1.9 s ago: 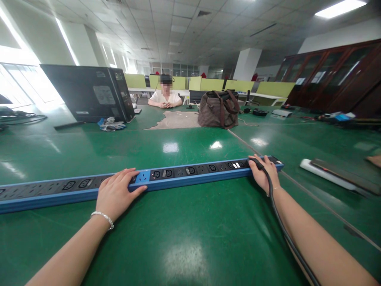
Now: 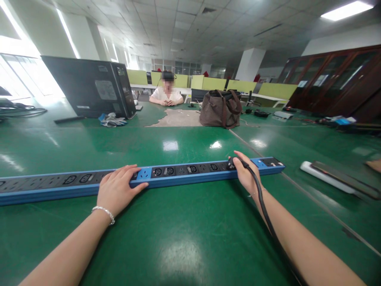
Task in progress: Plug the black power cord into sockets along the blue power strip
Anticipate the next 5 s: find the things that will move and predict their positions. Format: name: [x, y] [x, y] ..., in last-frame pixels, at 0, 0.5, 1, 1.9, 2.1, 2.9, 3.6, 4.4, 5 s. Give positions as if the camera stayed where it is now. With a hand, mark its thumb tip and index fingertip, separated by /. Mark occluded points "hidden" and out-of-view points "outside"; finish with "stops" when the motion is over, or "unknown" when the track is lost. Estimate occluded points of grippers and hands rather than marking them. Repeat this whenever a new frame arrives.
black power cord with plug: [263, 207] [249, 207] [253, 208] [248, 215] [247, 216] hidden [201, 215] [193, 222] [192, 219]
right hand: [234, 158]/[233, 152] [227, 161]/[224, 157] [229, 161]/[225, 159] [224, 165]/[222, 159] [224, 165]/[222, 160] unknown

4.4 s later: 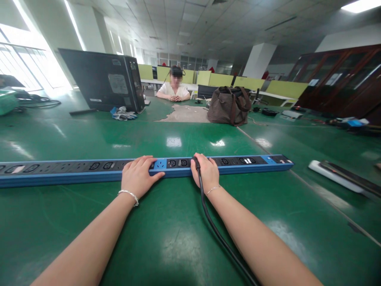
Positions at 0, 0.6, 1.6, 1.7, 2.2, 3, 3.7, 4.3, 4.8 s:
black power cord with plug: [205, 210] [205, 208] [205, 206] [205, 207] [207, 206] [177, 209] [165, 214] [166, 216] [166, 220]
left hand: [162, 172]/[156, 160] [162, 172]/[156, 160] [162, 172]/[156, 161] [162, 172]/[156, 161] [162, 172]/[156, 161] [160, 172]/[154, 160] [155, 168]/[154, 160] [161, 172]/[159, 154] [162, 166]/[163, 157]
right hand: [193, 161]/[192, 156] [192, 161]/[192, 157] [193, 164]/[190, 157] [192, 164]/[190, 157] [193, 163]/[193, 157] [161, 162]/[163, 155] [156, 165]/[157, 159] [172, 175]/[174, 157] [181, 176]/[180, 160]

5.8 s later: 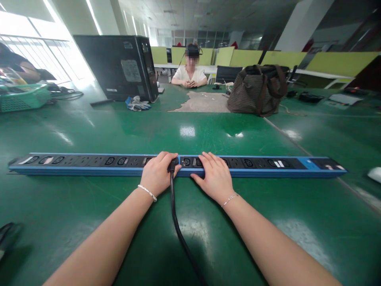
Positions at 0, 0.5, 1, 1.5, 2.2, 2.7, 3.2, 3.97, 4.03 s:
black power cord with plug: [173, 210] [172, 210] [173, 211] [143, 205] [115, 215] [117, 217] [119, 215] [107, 215] [106, 215]
left hand: [180, 165]/[177, 156] [178, 166]/[176, 157] [178, 166]/[177, 158] [151, 151]/[149, 140] [134, 164]/[135, 154] [136, 166]/[136, 156] [136, 166]/[137, 157] unknown

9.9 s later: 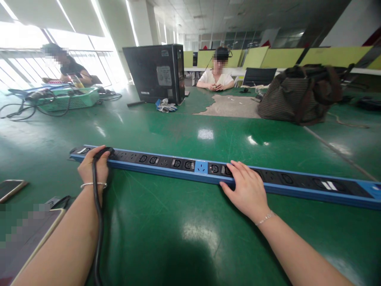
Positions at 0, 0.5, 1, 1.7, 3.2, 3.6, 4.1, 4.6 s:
black power cord with plug: [98, 207] [99, 203] [127, 211] [140, 212] [144, 214] [145, 211] [186, 218] [185, 218]
left hand: [108, 153]/[103, 146] [112, 146]/[104, 140] [160, 158]/[160, 150] [164, 166]/[166, 156] [164, 163]/[161, 155] [167, 161]/[162, 152] [201, 168]/[204, 158] [203, 169]/[205, 159]

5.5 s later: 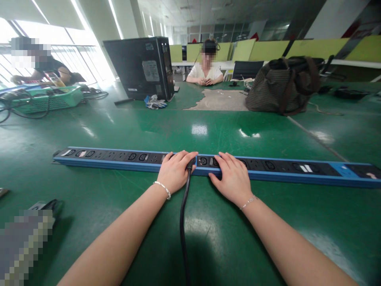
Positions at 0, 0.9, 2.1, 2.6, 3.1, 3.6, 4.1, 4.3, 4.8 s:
black power cord with plug: [182, 211] [183, 212] [186, 207] [217, 203] [249, 211] [239, 211] [237, 210] [240, 212] [239, 214]
left hand: [194, 166]/[196, 153] [185, 166]/[189, 154] [188, 166]/[188, 155] [196, 173]/[188, 154] stops
right hand: [212, 173]/[215, 157] [187, 167]/[186, 158] [191, 163]/[189, 153] [214, 155]/[215, 143] [232, 164]/[231, 154] [228, 164]/[227, 154] stops

